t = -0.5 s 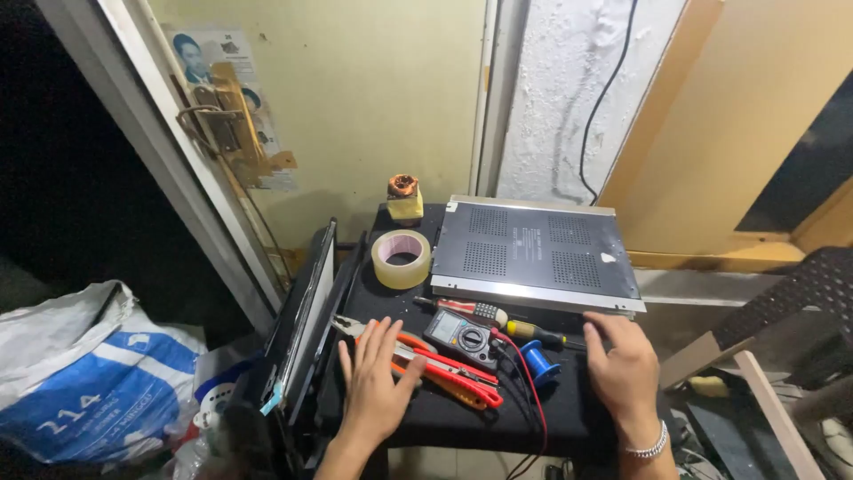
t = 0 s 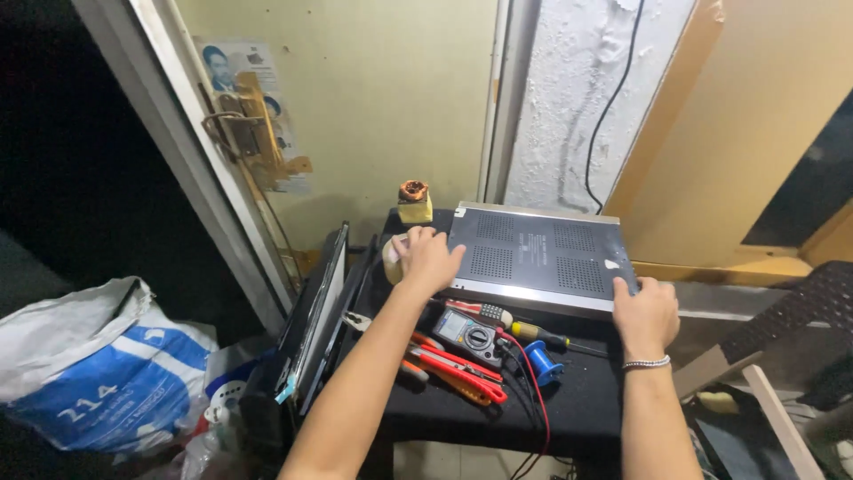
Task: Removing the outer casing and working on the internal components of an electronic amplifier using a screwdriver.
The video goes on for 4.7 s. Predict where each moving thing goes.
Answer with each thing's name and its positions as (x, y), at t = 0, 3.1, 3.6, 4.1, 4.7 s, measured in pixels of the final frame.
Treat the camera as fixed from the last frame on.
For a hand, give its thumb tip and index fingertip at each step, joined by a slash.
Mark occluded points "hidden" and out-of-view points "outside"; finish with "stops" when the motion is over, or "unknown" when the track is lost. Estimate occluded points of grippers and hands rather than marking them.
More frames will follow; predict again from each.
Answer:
perforated dark amplifier cover: (537, 255) outside hidden hidden (740, 297)
left hand: (463, 248)/(445, 238) outside unknown

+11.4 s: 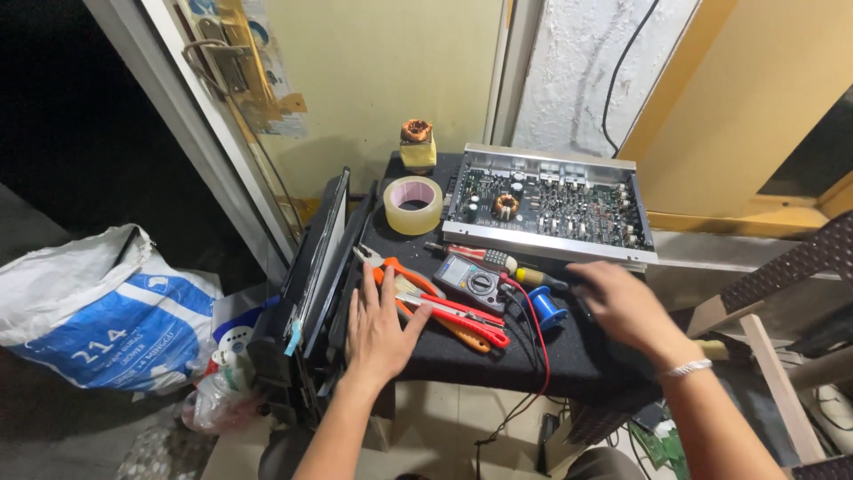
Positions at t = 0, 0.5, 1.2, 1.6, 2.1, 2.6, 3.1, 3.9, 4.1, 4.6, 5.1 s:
yellow and black screwdriver: (546, 280) (555, 275) (520, 234) (514, 243) (518, 246) (539, 226) (541, 221) stops
left hand: (428, 305)/(389, 265) (430, 306)/(390, 266) (433, 303)/(392, 262) (432, 303)/(394, 263) (435, 306)/(394, 260) (431, 296)/(391, 256) (439, 235)/(440, 227) (438, 255)/(439, 249) (444, 238)/(442, 228) (522, 310)/(485, 265) (438, 252)/(442, 247)
right hand: (581, 291)/(573, 269) (573, 291)/(569, 275) (514, 243)/(530, 234) (512, 246)/(519, 234) (515, 252)/(518, 235) (543, 225)/(534, 213) (530, 229)/(542, 213) (529, 229)/(537, 211) (531, 226)/(535, 204) stops

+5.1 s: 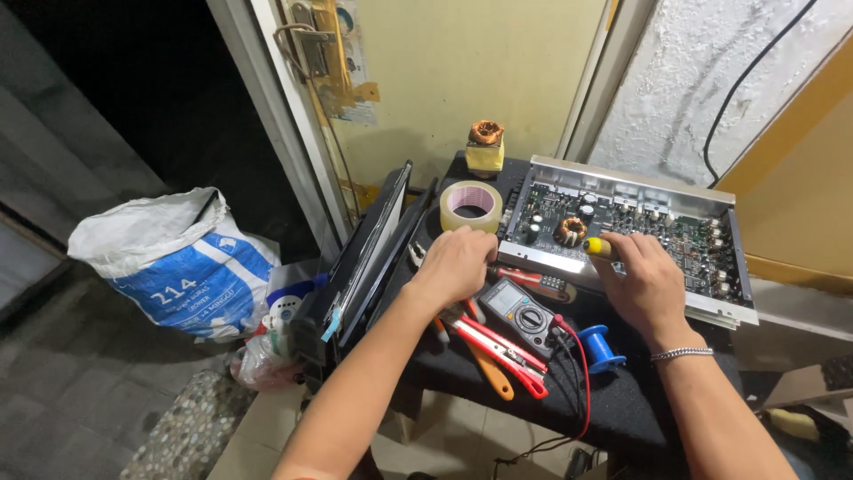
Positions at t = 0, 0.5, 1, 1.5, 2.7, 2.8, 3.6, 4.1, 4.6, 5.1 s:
yellow and black screwdriver: (602, 248) (600, 248) (601, 247) (601, 249) (594, 251) (593, 251) (591, 254) (591, 259) (589, 255) (619, 255)
stars-and-stripes handled screwdriver: (533, 280) (529, 273) (487, 215) (490, 157) (485, 82) (487, 87) (495, 95) (497, 96) (491, 105) (491, 105)
left hand: (483, 268)/(488, 264) (498, 267)/(498, 256) (474, 174)/(482, 175) (493, 121)/(493, 124) (491, 78)/(486, 55) (493, 82)/(490, 54) (490, 102)/(498, 83) (487, 104)/(498, 85) (526, 69)/(501, 44) (470, 290)/(431, 239)
right hand: (596, 258)/(602, 239) (595, 258)/(601, 240) (594, 256)/(601, 239) (596, 261)/(602, 242) (590, 266)/(596, 243) (588, 267)/(596, 243) (586, 268)/(594, 245) (586, 274)/(594, 250) (583, 269)/(591, 247) (616, 258)/(616, 233)

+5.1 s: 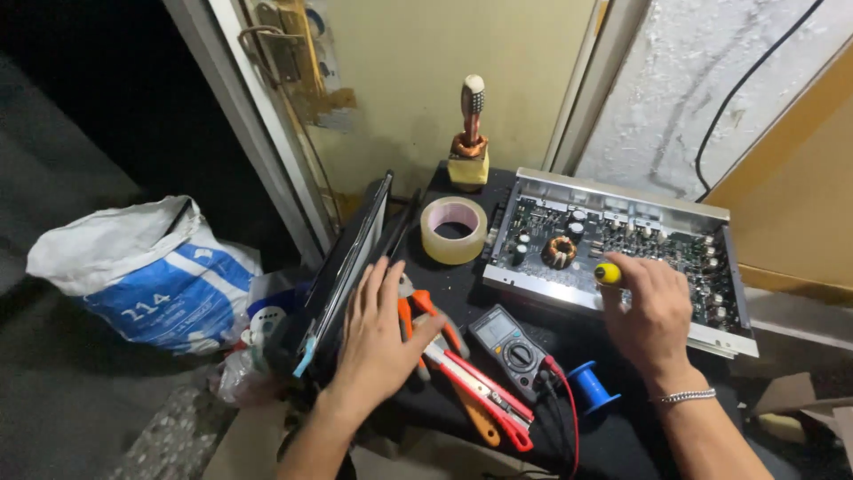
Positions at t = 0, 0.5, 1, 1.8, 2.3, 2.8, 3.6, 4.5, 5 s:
yellow and black screwdriver: (609, 273) (609, 283) (686, 304) (599, 187) (645, 167) (646, 169) (618, 173) (645, 139) (641, 151)
left hand: (450, 319)/(408, 261) (466, 346)/(413, 293) (438, 339)/(402, 289) (433, 324)/(407, 286) (440, 282)/(427, 244) (604, 208)/(613, 199) (611, 194)/(612, 198) (594, 199)/(609, 185) (584, 212)/(612, 188)
right hand: (606, 275)/(606, 251) (595, 284)/(608, 264) (650, 301)/(684, 274) (588, 184)/(611, 157) (636, 159)/(661, 134) (634, 161)/(653, 136) unknown

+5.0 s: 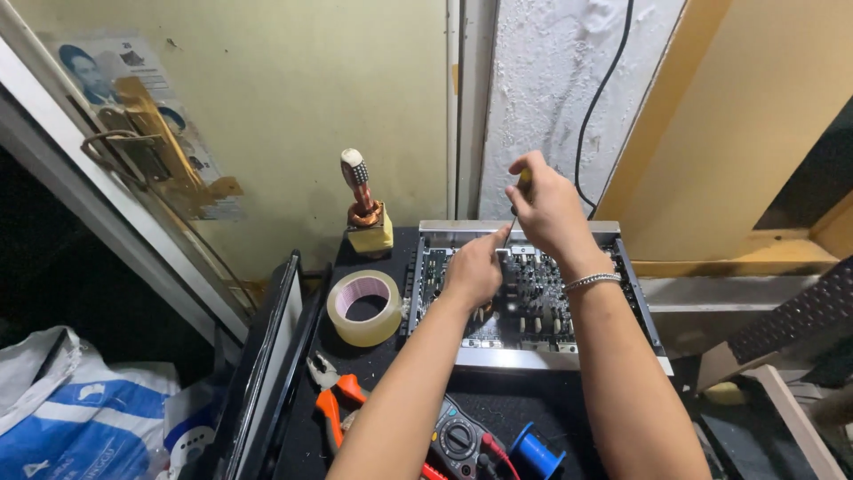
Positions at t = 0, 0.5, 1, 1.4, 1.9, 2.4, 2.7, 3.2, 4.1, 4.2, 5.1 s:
yellow and black screwdriver: (520, 196) (516, 202) (504, 207) (520, 205) (509, 206) (510, 207) (518, 213) (520, 203) (515, 212) (516, 217) (557, 174)
left hand: (490, 258)/(509, 230) (490, 262)/(504, 237) (494, 260)/(501, 239) (498, 259)/(504, 245) (505, 256)/(496, 248) (500, 255)/(497, 250) (498, 257)/(505, 260) (495, 257)/(502, 256) (494, 262)/(501, 261) (495, 261)/(501, 262) (470, 233)/(472, 234)
right hand: (508, 190)/(512, 173) (495, 179)/(516, 183) (484, 182)/(499, 191) (506, 174)/(525, 175) (488, 175)/(507, 177) (492, 170)/(515, 170) (518, 191)/(522, 186) (518, 186)/(522, 174) (503, 200)/(508, 192) (500, 193)/(507, 189) (567, 146)/(562, 152)

